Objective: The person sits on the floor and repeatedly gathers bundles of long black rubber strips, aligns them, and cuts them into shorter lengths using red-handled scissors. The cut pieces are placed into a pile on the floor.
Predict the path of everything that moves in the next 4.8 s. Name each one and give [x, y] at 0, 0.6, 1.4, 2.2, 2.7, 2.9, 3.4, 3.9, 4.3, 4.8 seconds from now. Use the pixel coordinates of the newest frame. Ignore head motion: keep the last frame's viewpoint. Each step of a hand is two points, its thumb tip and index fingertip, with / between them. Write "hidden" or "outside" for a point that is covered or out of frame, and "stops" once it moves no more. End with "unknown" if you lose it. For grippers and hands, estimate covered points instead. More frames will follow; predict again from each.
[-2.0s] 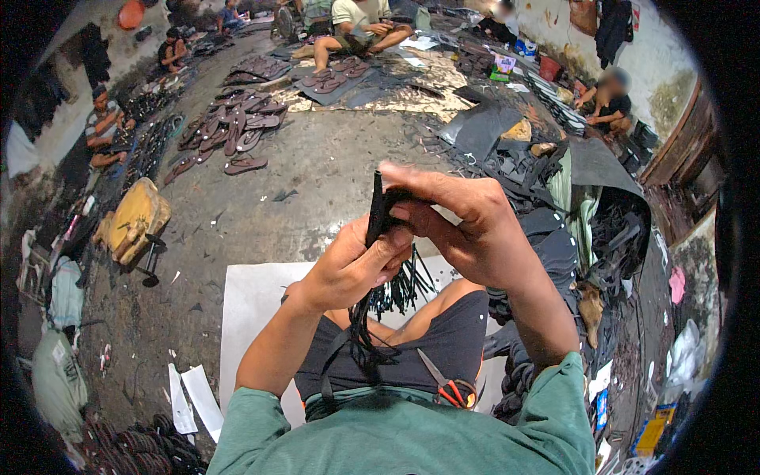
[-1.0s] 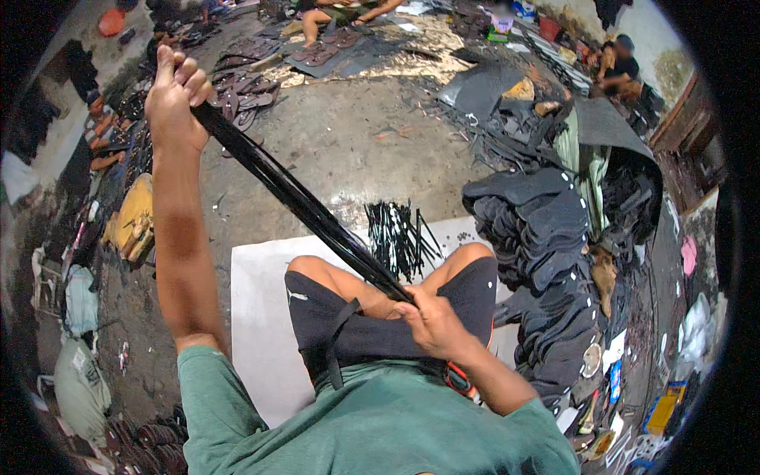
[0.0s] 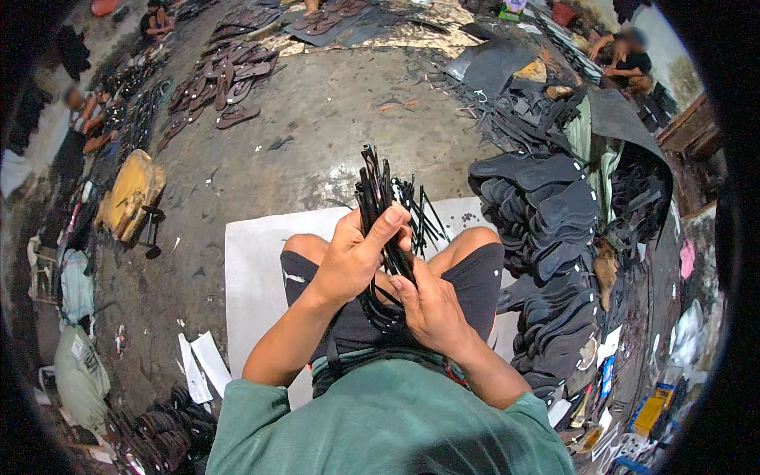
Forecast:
red-handled scissors: [462, 363] [462, 363] [462, 363] [462, 363] [460, 354] [480, 338] [445, 301] [448, 309] [451, 310] [462, 309]
bundle of black rubber strips: [382, 232] [377, 239] [353, 255] [409, 303] [386, 235] [390, 231] [411, 263] [414, 271] [417, 269] [414, 249]
left hand: [396, 209]/[408, 223] [368, 197]/[388, 215] [312, 208]/[347, 216] [422, 323]/[427, 255] [397, 237]/[398, 218] [407, 246]/[395, 215] [408, 279]/[413, 244] [410, 283]/[421, 252] [416, 281]/[431, 244] [409, 259]/[421, 235]
right hand: [395, 283]/[402, 244] [397, 288]/[402, 252] [370, 304]/[369, 271] [421, 310]/[420, 278] [454, 370]/[469, 360] [462, 354]/[454, 346] [463, 317]/[408, 321] [473, 328]/[403, 323] [472, 338]/[412, 341] [508, 322]/[411, 338]

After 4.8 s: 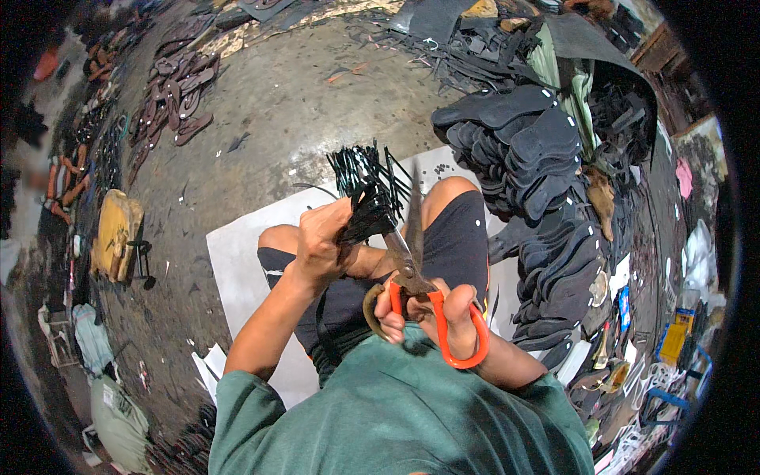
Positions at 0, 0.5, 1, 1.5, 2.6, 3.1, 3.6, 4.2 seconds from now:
red-handled scissors: [412, 281] [408, 275] [417, 272] [423, 257] [485, 379] [479, 376] stops
bundle of black rubber strips: [365, 220] [378, 235] [385, 241] [391, 259] [356, 173] [358, 168] hidden hidden
thick bundle of long black rubber strips: hidden hidden hidden hidden hidden [507, 419] [513, 418] [375, 211]
left hand: [362, 231]/[370, 202] [373, 249]/[362, 231] [379, 263]/[383, 227] [378, 263]/[399, 228] [375, 181]/[323, 174] [354, 170]/[329, 162] [393, 170]/[400, 171] [370, 200]/[382, 183]
right hand: [475, 288]/[379, 317] [442, 290]/[394, 313] [447, 280]/[399, 309] [458, 283]/[399, 301] [477, 384]/[487, 381] [492, 411]/[498, 426] [495, 417]/[507, 426] [521, 301]/[530, 289]

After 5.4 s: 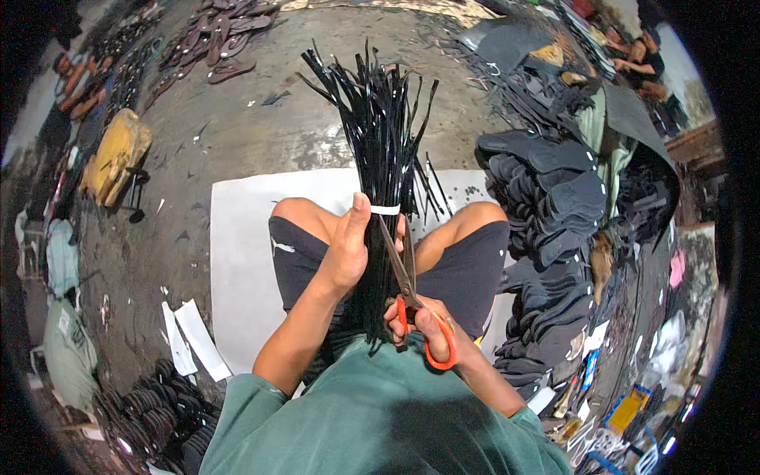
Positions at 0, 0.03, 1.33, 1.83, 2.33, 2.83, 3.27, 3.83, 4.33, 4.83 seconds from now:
red-handled scissors: [411, 302] [409, 300] [418, 262] [461, 330] stops
thick bundle of long black rubber strips: [382, 196] [378, 195] [379, 197] [177, 245] [234, 269] [225, 256] stops
bundle of black rubber strips: hidden hidden hidden hidden hidden [258, 294] [269, 261] [253, 235] [266, 214] [327, 208]
small white binding band: [385, 210] [381, 209] [358, 226] [173, 243] [230, 282] [226, 243] [168, 277] hidden hidden hidden
left hand: [354, 191]/[400, 223] [353, 192]/[399, 223] [400, 231]/[407, 235] [211, 243]/[212, 246] [244, 281]/[225, 286] [225, 257]/[231, 249] [166, 283]/[177, 282] [186, 182]/[201, 171] [212, 141]/[252, 115] [324, 139]/[360, 126]
right hand: [418, 316]/[390, 318] [419, 316]/[390, 318] [446, 263]/[407, 305] [465, 348]/[472, 327] [467, 334]/[475, 320] [234, 278]/[249, 259] [255, 265]/[270, 278] [319, 288]/[334, 297] [328, 208]/[328, 149] [355, 83]/[337, 30]

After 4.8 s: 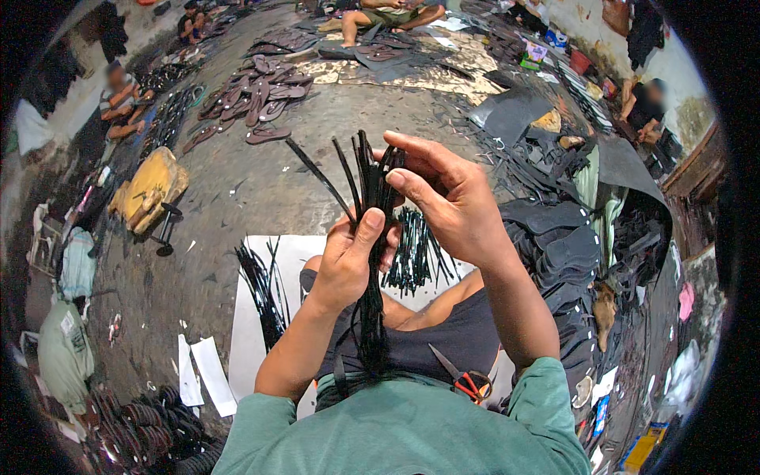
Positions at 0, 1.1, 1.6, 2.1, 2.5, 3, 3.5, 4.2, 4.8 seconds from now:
bundle of black rubber strips: [372, 255] [410, 246] [344, 241] [399, 236] [321, 216] [354, 191] [419, 227] [437, 228] [442, 231]
left hand: [374, 208]/[395, 202] [418, 200]/[422, 181] [281, 159]/[304, 159] [407, 183]/[420, 184] [236, 137]/[255, 134] [339, 136]/[360, 139] [420, 173]/[437, 183] [444, 191]/[461, 203] [437, 182]/[447, 181]
right hand: [398, 174]/[387, 136] [439, 190]/[438, 160] [530, 189]/[528, 160] [448, 174]/[452, 142] [598, 175]/[609, 166] [467, 177]/[471, 144] [440, 180]/[431, 154] [472, 174]/[474, 142] [475, 174]/[486, 124]

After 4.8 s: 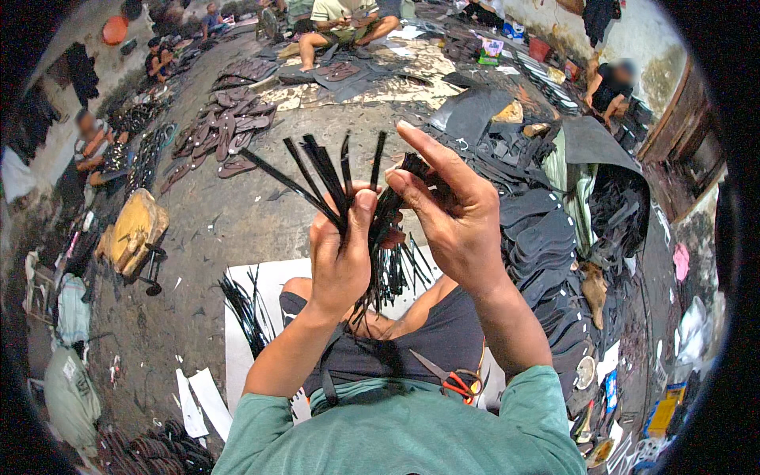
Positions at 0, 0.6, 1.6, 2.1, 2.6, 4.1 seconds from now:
bundle of black rubber strips: [375, 240] [387, 239] [391, 249] [398, 249] [411, 248] [312, 228]
left hand: [365, 195]/[380, 192] [386, 213]/[405, 213] [403, 226]/[418, 239] [413, 239]/[420, 257] [429, 249]/[428, 267] [189, 85]/[207, 95]
right hand: [397, 181]/[399, 132] [411, 183]/[398, 144] [411, 198]/[404, 136] [406, 206]/[393, 148] [421, 193]/[415, 159] [386, 324]/[395, 314]

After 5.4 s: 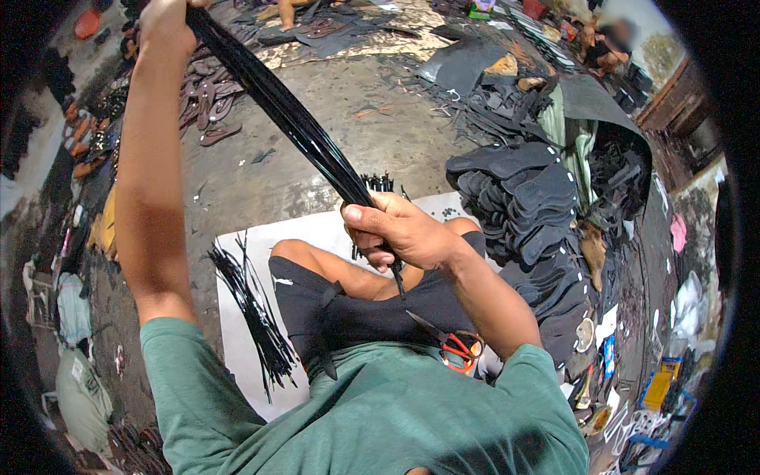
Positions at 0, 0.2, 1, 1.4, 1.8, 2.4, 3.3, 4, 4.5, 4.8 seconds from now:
bundle of black rubber strips: [297, 125] [307, 139] [365, 222] [367, 222] [365, 218] [368, 211] [351, 200] [345, 223] [306, 232] [359, 248]
left hand: outside outside [389, 243]/[386, 241] [395, 222]/[394, 236] [393, 208]/[396, 231] [396, 205]/[394, 219] [369, 188]/[380, 202] [363, 198]/[367, 228] [304, 211]/[315, 235] [372, 245]/[344, 186]
right hand: [346, 210]/[358, 228] [356, 215]/[364, 237] [459, 170]/[472, 102] [380, 280]/[387, 235] [390, 280]/[394, 238] [386, 259]/[396, 211] [367, 262]/[409, 192] [361, 294]/[363, 255] [355, 288]/[357, 265] [399, 267]/[404, 251]

